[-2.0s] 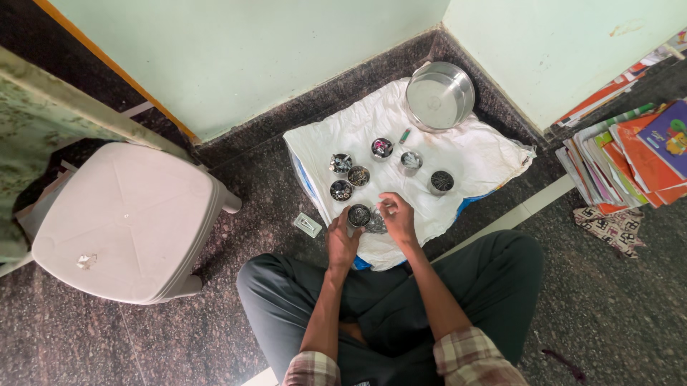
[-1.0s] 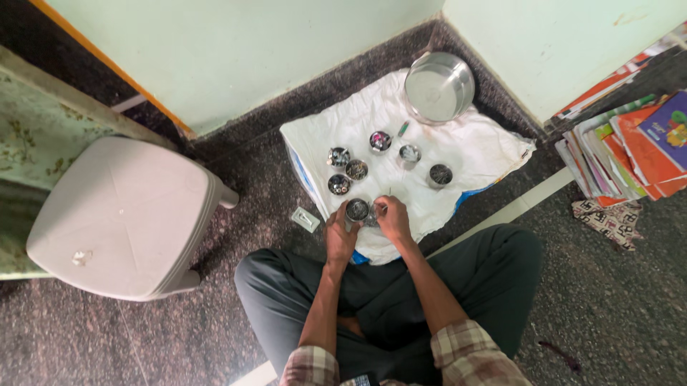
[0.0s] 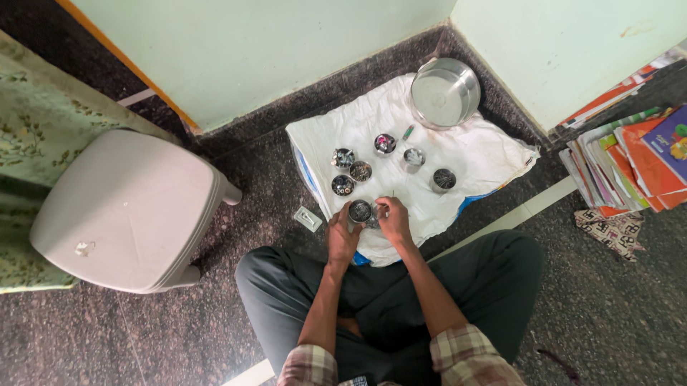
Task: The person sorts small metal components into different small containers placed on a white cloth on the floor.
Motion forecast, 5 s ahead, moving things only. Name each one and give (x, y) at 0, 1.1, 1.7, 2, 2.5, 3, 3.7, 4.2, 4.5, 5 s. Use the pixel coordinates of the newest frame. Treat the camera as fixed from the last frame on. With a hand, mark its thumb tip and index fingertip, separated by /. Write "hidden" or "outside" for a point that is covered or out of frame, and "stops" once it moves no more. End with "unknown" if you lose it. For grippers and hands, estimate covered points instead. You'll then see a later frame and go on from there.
right hand: (379, 209)/(378, 201) (382, 203)/(380, 194) (379, 209)/(379, 200) (381, 221)/(379, 213) (369, 207)/(370, 200) (373, 221)/(373, 214) (381, 208)/(380, 202) (370, 208)/(369, 201) (382, 215)/(382, 207) (379, 220)/(381, 216)

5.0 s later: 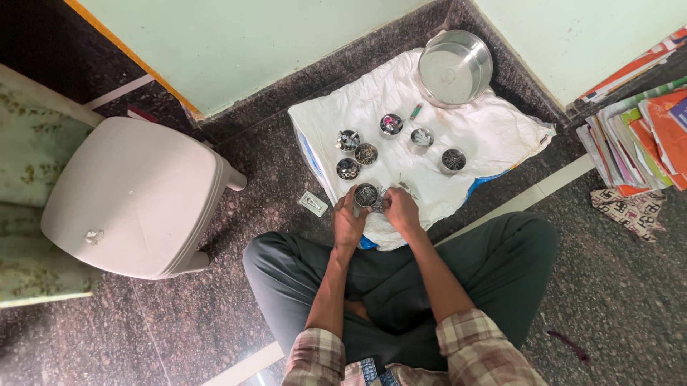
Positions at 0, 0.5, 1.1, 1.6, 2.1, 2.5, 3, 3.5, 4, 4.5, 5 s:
small metal nails: (383, 203) (374, 191) (384, 198) (376, 190) (385, 199) stops
right hand: (386, 203)/(387, 198) (378, 194)/(376, 185) (388, 200)/(387, 196) (377, 190)/(378, 181) (391, 200)/(392, 189) (391, 196)/(391, 192) (382, 190)/(381, 184) (389, 203)/(389, 192) (387, 203)/(388, 193) (388, 191)/(389, 185) (387, 194)/(387, 183)

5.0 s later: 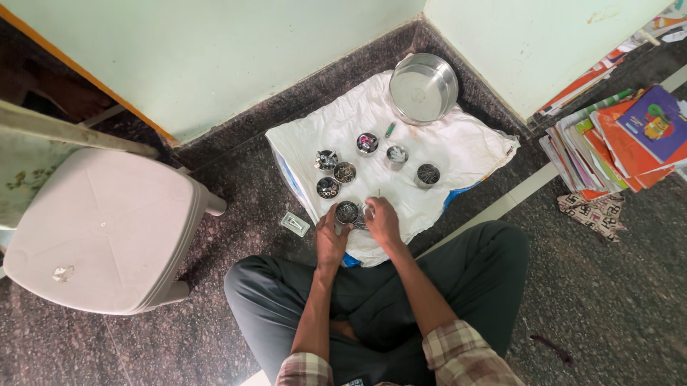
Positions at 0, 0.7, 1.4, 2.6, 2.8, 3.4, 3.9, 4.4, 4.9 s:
small metal nails: (365, 213) (361, 221) (350, 208) (358, 207) (364, 217) (362, 219) (357, 209) (357, 211) (364, 219)
right hand: (367, 211)/(366, 201) (366, 222)/(366, 213) (355, 210)/(352, 203) (360, 209)/(358, 196) (367, 221)/(366, 209) (364, 221)/(364, 211) (360, 207)/(359, 201) (358, 208)/(358, 201) (368, 222)/(366, 211)

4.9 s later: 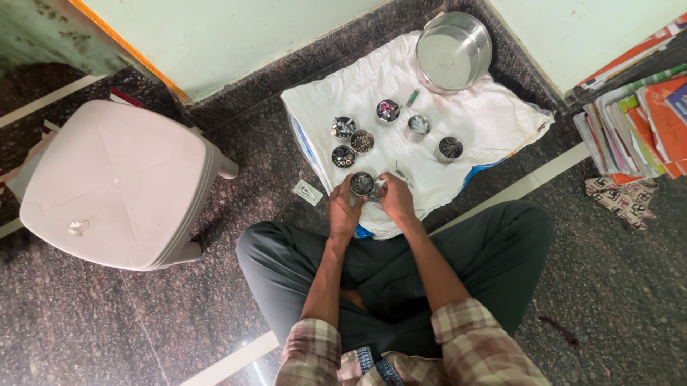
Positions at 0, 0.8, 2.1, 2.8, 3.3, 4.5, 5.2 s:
right hand: (382, 192)/(381, 180) (380, 175)/(379, 168) (381, 189)/(380, 180) (405, 180)/(410, 170) (379, 190)/(376, 185) (388, 179)/(385, 167) (396, 172)/(395, 166)

